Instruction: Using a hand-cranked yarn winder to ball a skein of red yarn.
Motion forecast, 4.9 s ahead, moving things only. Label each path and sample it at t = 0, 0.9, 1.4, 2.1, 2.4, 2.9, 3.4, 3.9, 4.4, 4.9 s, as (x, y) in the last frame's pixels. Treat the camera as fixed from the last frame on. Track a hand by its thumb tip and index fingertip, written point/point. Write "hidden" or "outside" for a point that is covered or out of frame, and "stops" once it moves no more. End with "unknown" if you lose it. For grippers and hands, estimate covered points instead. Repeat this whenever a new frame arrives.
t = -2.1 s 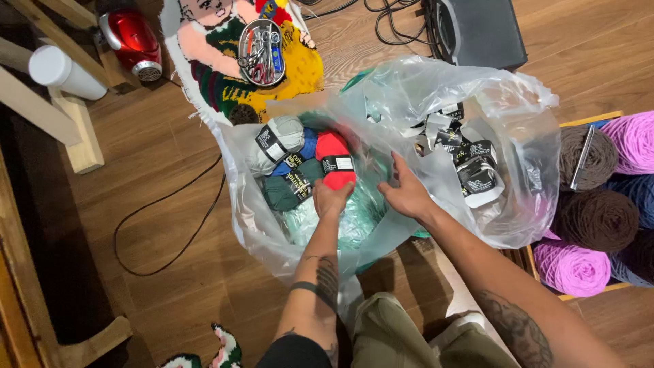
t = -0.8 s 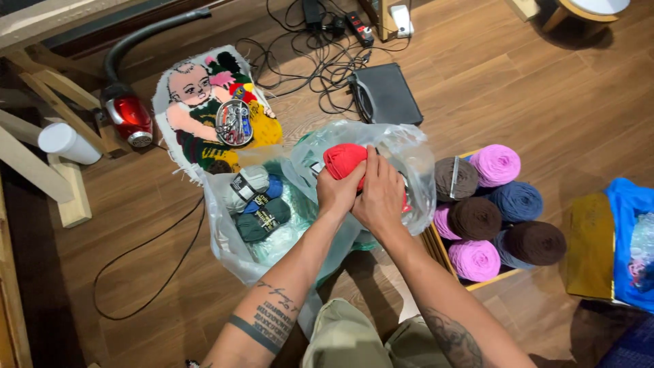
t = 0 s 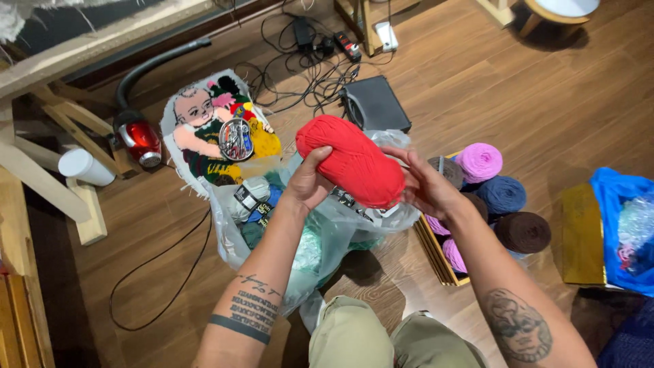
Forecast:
red yarn skein: (350, 160) (416, 198) (423, 192) (425, 178) (415, 170) (416, 164) (440, 159) (444, 159) (402, 140) (461, 162)
left hand: (328, 149)/(337, 139) (399, 164)/(405, 182) (407, 158)/(409, 176) (412, 150)/(404, 163) (403, 144)/(397, 155) (402, 141)/(400, 152) (427, 126)/(433, 137) (435, 123)/(437, 135) (383, 120)/(393, 121) (445, 131)/(451, 142)
right hand: (413, 154)/(388, 150) (478, 220)/(475, 212) (502, 212)/(500, 207) (519, 241)/(516, 234) (558, 252)/(564, 253) (639, 259)/(641, 269) (547, 257)/(531, 267) (511, 238)/(504, 246) (610, 285)/(601, 298) (545, 274)/(550, 251)

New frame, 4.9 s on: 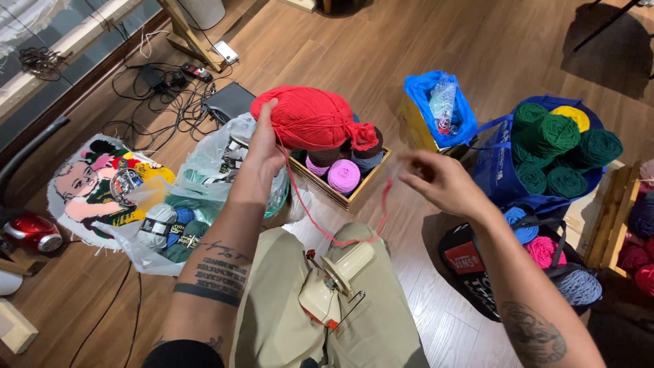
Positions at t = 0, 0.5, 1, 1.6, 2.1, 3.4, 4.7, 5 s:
red yarn skein: (307, 119) (332, 121) (348, 127) (356, 127) (354, 127) (473, 221) (449, 196) (449, 196)
left hand: (275, 96)/(291, 105) (302, 98)/(317, 109) (311, 105)/(335, 113) (315, 114)/(337, 119) (320, 113)/(341, 116) (258, 81)/(263, 93) (395, 181)/(384, 187) (509, 233)/(510, 210)
right hand: (404, 182)/(401, 161) (373, 141)/(378, 132) (373, 150)/(373, 157) (366, 153)/(375, 151) (383, 138)/(383, 134) (476, 211)/(502, 225) (549, 257)/(542, 252) (505, 241)/(500, 242)

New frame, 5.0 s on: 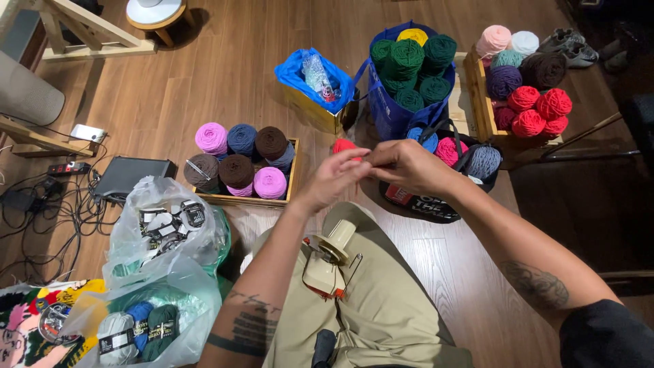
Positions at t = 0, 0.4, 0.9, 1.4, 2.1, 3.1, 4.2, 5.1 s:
cream and orange yarn winder: (328, 263) (328, 263) (328, 263) (328, 263) (329, 266) (325, 258) (324, 264) (272, 246)
left hand: (368, 168)/(367, 148) (368, 175)/(371, 161) (363, 174)/(365, 164) (354, 186)/(355, 178) (332, 307)/(310, 264) (299, 265)/(296, 230) (307, 220)/(314, 229) (283, 204)/(261, 201)
right hand: (368, 176)/(367, 178) (380, 167)/(375, 160) (377, 161)/(379, 182) (365, 183)/(364, 183) (393, 159)/(400, 172) (352, 178)/(349, 170) (374, 204)/(367, 198) (358, 210)/(354, 209)

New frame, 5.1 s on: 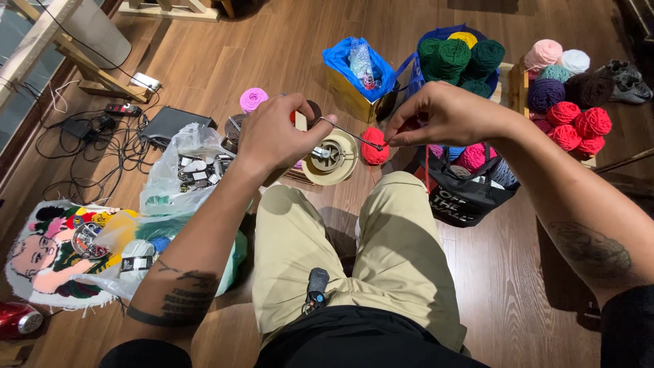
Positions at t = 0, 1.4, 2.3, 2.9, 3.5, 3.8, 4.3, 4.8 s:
cream and orange yarn winder: (319, 151) (313, 201) (323, 187) (330, 193) (333, 199) (337, 188) (340, 192) (341, 195)
left hand: (331, 126)/(310, 126) (321, 147)/(320, 170) (303, 166)/(320, 174) (317, 175)/(323, 166) (319, 179)/(329, 170) (310, 169)/(324, 159) (329, 177)/(338, 170) (335, 182)/(344, 172)
right hand: (394, 144)/(389, 144) (370, 155)/(362, 153) (385, 175)/(394, 178) (382, 185)/(385, 184) (384, 167)/(380, 169) (379, 164)/(379, 159) (380, 153)/(377, 145) (378, 148)/(379, 144)

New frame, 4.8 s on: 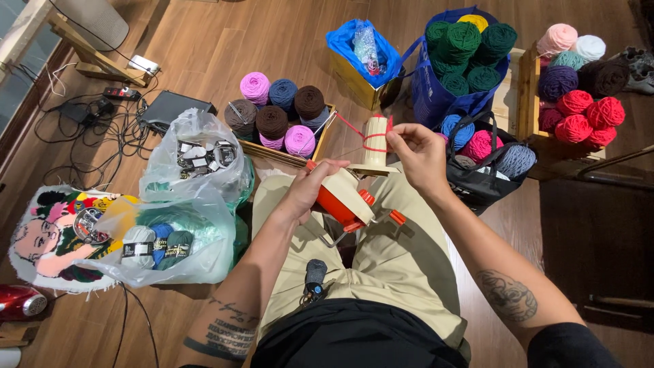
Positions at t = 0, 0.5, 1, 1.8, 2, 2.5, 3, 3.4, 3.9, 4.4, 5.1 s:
left hand: (343, 170)/(352, 160) (346, 171)/(353, 161) (351, 170)/(359, 162) (352, 168)/(358, 161) (353, 168)/(359, 160) (348, 168)/(355, 162) (352, 168)/(360, 158) (350, 166)/(358, 157) (350, 166)/(358, 157) (348, 169)/(357, 158) (335, 167)/(335, 168)
right hand: (388, 135)/(390, 131) (387, 139)/(385, 133) (389, 134)/(395, 119) (388, 136)/(388, 122) (389, 130)/(388, 125) (390, 137)/(392, 139) (389, 131)/(388, 128) (391, 132)/(392, 130) (393, 131)/(390, 126) (396, 133)/(394, 125) (416, 116)/(412, 101)

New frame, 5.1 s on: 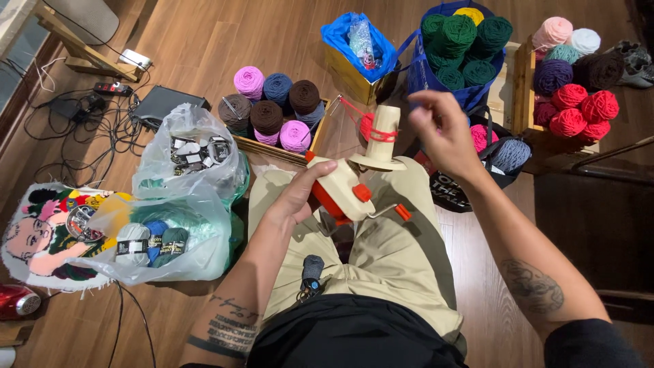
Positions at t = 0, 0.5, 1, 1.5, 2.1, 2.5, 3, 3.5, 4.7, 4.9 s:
cream and orange yarn winder: (353, 176) (352, 154) (327, 120) (341, 131) (362, 125) (340, 121) (326, 114) (344, 120) (339, 122) (338, 117)
left hand: (331, 166)/(331, 167) (313, 148)/(331, 138) (292, 124)/(314, 113) (306, 127)/(327, 119) (339, 126)/(357, 123) (318, 126)/(337, 118) (301, 123)/(333, 114) (318, 128)/(345, 120) (333, 135)/(332, 134) (328, 127)/(331, 128)
right hand: (414, 113)/(410, 97) (361, 163)/(356, 151) (354, 184)/(348, 186) (364, 214)/(366, 149) (356, 184)/(376, 134) (402, 163)/(387, 121) (354, 173)/(355, 188) (362, 178)/(368, 195) (386, 144)/(390, 138) (358, 187)/(359, 180)

